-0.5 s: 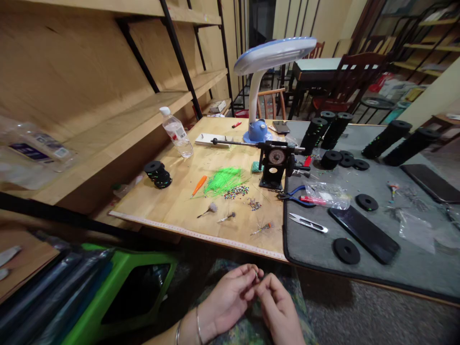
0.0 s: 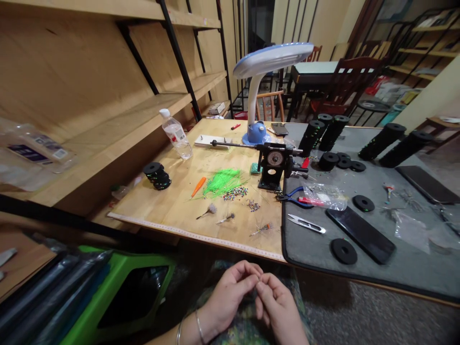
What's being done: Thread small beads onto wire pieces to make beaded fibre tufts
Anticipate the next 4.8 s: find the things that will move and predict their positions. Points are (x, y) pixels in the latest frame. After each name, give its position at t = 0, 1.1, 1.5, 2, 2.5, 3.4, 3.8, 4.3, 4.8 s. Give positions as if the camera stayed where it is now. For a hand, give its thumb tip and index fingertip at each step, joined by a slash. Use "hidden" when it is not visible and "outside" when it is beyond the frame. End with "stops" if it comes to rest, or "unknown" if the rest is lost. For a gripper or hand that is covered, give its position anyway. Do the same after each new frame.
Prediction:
wire tuft with dark beads: (228, 218) (228, 218) (228, 218) (228, 218) (228, 218) (228, 218) (228, 216) (238, 248) (243, 277)
small thin wire piece: (259, 279) (292, 253) (293, 237) stops
left hand: (260, 277)/(256, 279) (242, 242)/(245, 253) (233, 236)/(232, 246) (245, 243)/(246, 252) (232, 239)/(232, 246) (245, 263)/(248, 271) (229, 229)/(232, 219) (247, 252)/(241, 250) (253, 276)/(245, 277)
right hand: (258, 279)/(255, 289) (295, 251)/(298, 260) (295, 237)/(291, 238) (306, 244)/(301, 233) (281, 237)/(276, 238) (248, 275)/(244, 281) (261, 259)/(260, 270) (263, 260)/(262, 270) (255, 270)/(257, 283)

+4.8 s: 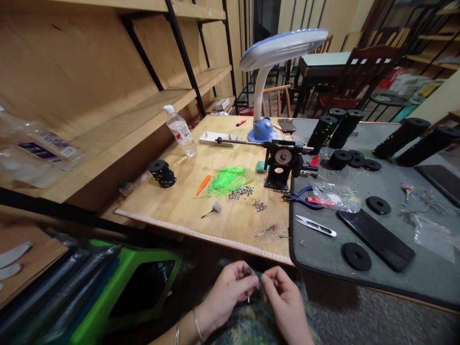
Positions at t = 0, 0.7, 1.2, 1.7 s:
wire tuft with dark beads: (249, 280) (248, 269) stops

